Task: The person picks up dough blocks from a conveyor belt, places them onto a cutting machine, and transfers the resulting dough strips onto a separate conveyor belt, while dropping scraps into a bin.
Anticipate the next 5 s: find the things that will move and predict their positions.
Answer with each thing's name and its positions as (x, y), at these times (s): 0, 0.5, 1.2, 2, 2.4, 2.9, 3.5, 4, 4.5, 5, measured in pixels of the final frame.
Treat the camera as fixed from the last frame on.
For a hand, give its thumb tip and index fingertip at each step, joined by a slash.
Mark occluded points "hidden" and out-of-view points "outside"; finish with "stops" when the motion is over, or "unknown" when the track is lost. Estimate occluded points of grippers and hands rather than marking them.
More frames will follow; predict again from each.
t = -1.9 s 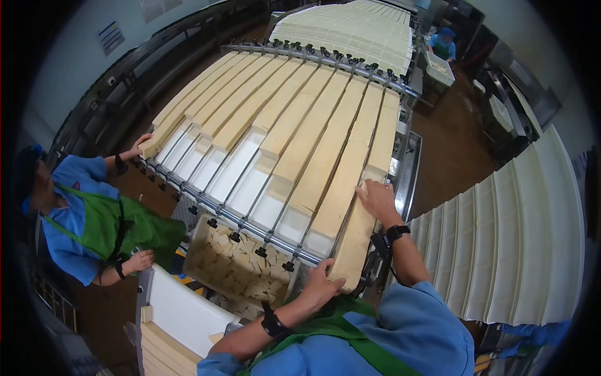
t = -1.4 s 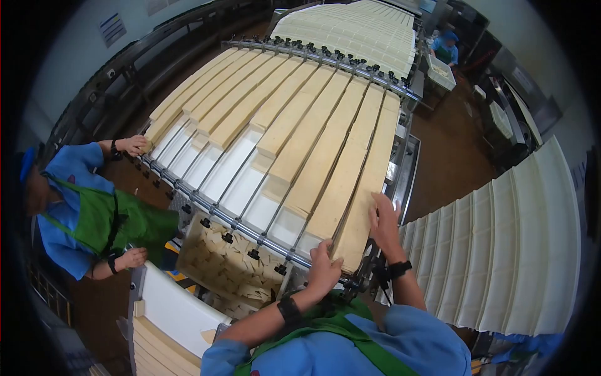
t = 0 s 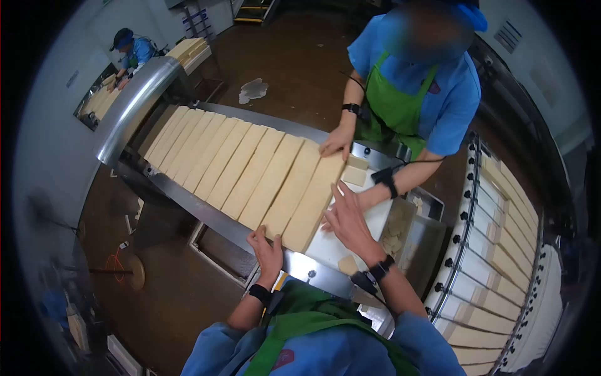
long pale dough block: (291, 190) (294, 190) (317, 199) (432, 248) (481, 267) (485, 271) (484, 270) (492, 277) stops
long pale dough block: (271, 182) (271, 182) (271, 182) (271, 182) (271, 182) (271, 182) (271, 182) (271, 182) (271, 182) (310, 199)
small dough scrap: hidden hidden hidden hidden hidden hidden (470, 258) (421, 260) hidden hidden
left hand: (278, 237)/(263, 227) (286, 234)/(266, 217) (296, 236)/(282, 213) (383, 248)/(391, 225) (466, 270)/(482, 249) (475, 270)/(487, 247) (466, 255)/(475, 246) (416, 253)/(425, 238) (293, 244)/(270, 226) (304, 242)/(281, 225)
right hand: (326, 214)/(333, 185) (308, 159)/(316, 151) (339, 170)/(352, 163) (455, 250)/(469, 251) (501, 269)/(501, 272) (498, 272)/(506, 277) (465, 262)/(477, 252) (444, 257)/(461, 245) (360, 183)/(365, 169) (318, 163)/(324, 150)

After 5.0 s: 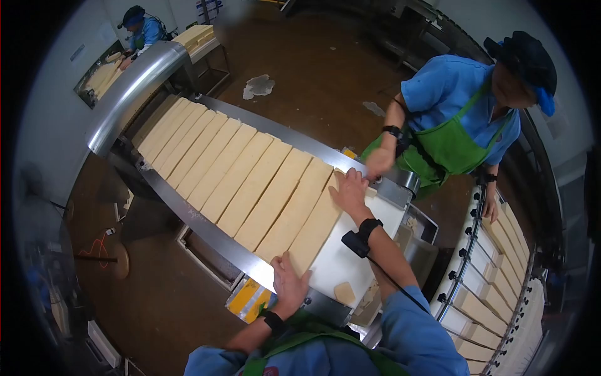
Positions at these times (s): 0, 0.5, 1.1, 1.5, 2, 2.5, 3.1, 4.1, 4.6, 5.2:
long pale dough block: (316, 224) (352, 247) (427, 295) (460, 324) (465, 326) (475, 331) (474, 336) stops
long pale dough block: (273, 199) (273, 199) (273, 199) hidden hidden hidden hidden (309, 221) (342, 239) (409, 283)
left hand: (309, 272)/(287, 253) (324, 273)/(313, 247) (388, 294)/(402, 275) (442, 329)/(461, 311) (450, 330)/(466, 310) (450, 313)/(458, 301) (441, 308)/(453, 295) (303, 269)/(280, 250) (315, 267)/(303, 242) (377, 291)/(387, 271)
right hand: (331, 189)/(338, 175) (384, 226)/(396, 221) (453, 301)/(464, 301) (476, 325)/(476, 327) (475, 322)/(479, 327) (456, 321)/(468, 316) (447, 318)/(457, 303) (323, 183)/(334, 171) (370, 215)/(381, 208) (446, 294)/(458, 293)

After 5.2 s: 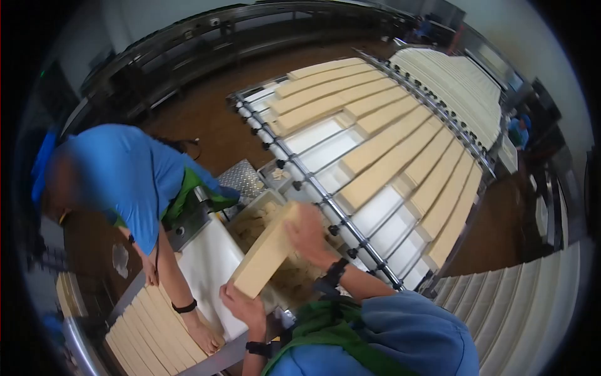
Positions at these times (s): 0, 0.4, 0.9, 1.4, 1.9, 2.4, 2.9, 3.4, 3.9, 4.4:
long pale dough block: (269, 250) (366, 222) (367, 218) (395, 197) stops
left hand: (255, 289)/(231, 280) (360, 256)/(345, 230) (363, 233)/(352, 214) (360, 227)/(361, 201) (310, 252)/(309, 226) (297, 283)/(286, 273) (306, 287)/(299, 281) (304, 291)/(295, 285) (294, 298)/(287, 292) (230, 339)/(219, 337)
right hand: (287, 222)/(296, 204) (394, 185)/(400, 179) (389, 185)/(402, 180) (367, 228)/(374, 207) (357, 238)/(355, 227) (358, 233)/(357, 225) (360, 231)/(354, 224) (358, 230)/(352, 226) (356, 229)/(350, 224) (341, 229)/(334, 210)

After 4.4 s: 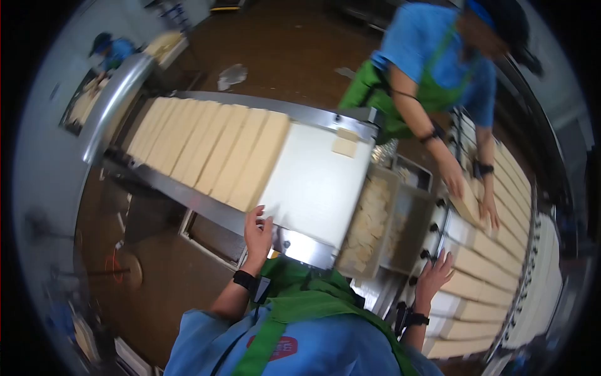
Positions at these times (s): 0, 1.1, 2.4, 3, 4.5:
long pale dough block: (260, 162) (258, 156) (443, 302) (459, 315) (453, 311)
left hand: (273, 220)/(267, 209) (263, 205)/(238, 188) (404, 303)/(428, 277) (433, 306)/(446, 295) (341, 265)/(344, 260)
right hand: (430, 261)/(445, 246) (275, 130)/(283, 120) (467, 304)/(471, 306) (443, 308)/(456, 308) (421, 303)/(427, 298)

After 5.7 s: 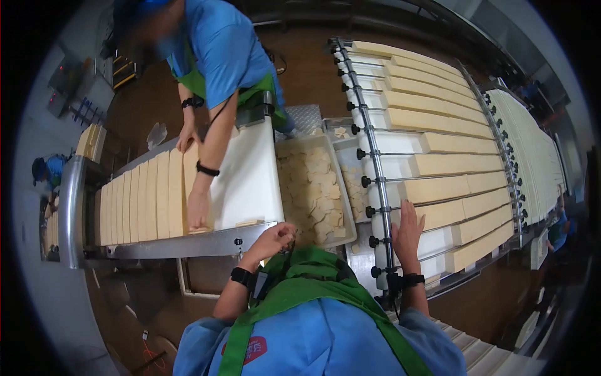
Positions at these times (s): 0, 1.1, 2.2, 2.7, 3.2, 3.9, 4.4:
long pale dough block: (176, 193) (167, 188) (227, 178) (334, 195) (417, 248) (437, 240) (439, 240)
small dough scrap: hidden hidden hidden hidden hidden (410, 249) (309, 177)
left hand: (292, 236)/(294, 229) (193, 223)/(172, 221) (215, 214)/(198, 195) (284, 211)/(283, 185) (397, 270)/(403, 241) (403, 255)/(416, 234) (286, 201)/(279, 177)
right hand: (395, 224)/(401, 202) (180, 163)/(180, 150) (245, 154)/(257, 142) (368, 188)/(391, 183) (448, 232)/(455, 232) (403, 257)/(422, 240) (400, 253)/(421, 238)

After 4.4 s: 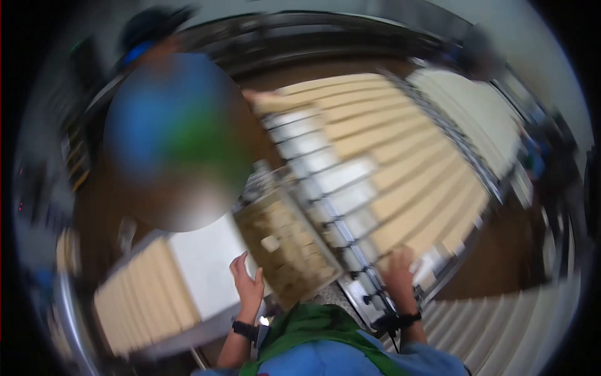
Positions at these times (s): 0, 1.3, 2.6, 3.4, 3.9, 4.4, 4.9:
long pale dough block: (177, 282) (189, 276) (407, 281) (436, 269) (438, 266) (422, 268) hidden
long pale dough block: (161, 290) (161, 290) (161, 290) (161, 290) (161, 290) (161, 290) (198, 270)
small dough scrap: hidden hidden hidden (399, 293) (358, 277) hidden hidden
left hand: (259, 271)/(245, 254) (202, 308)/(181, 309) (373, 318)/(378, 286) (392, 303)/(400, 275) (353, 280)/(360, 255) (227, 287)/(210, 281) (208, 308)/(186, 309)
right hand: (382, 273)/(394, 251) (165, 251)/(167, 240) (443, 256)/(446, 253) (399, 299)/(409, 276) (390, 301)/(397, 281) (341, 262)/(341, 239) (172, 255)/(168, 242)

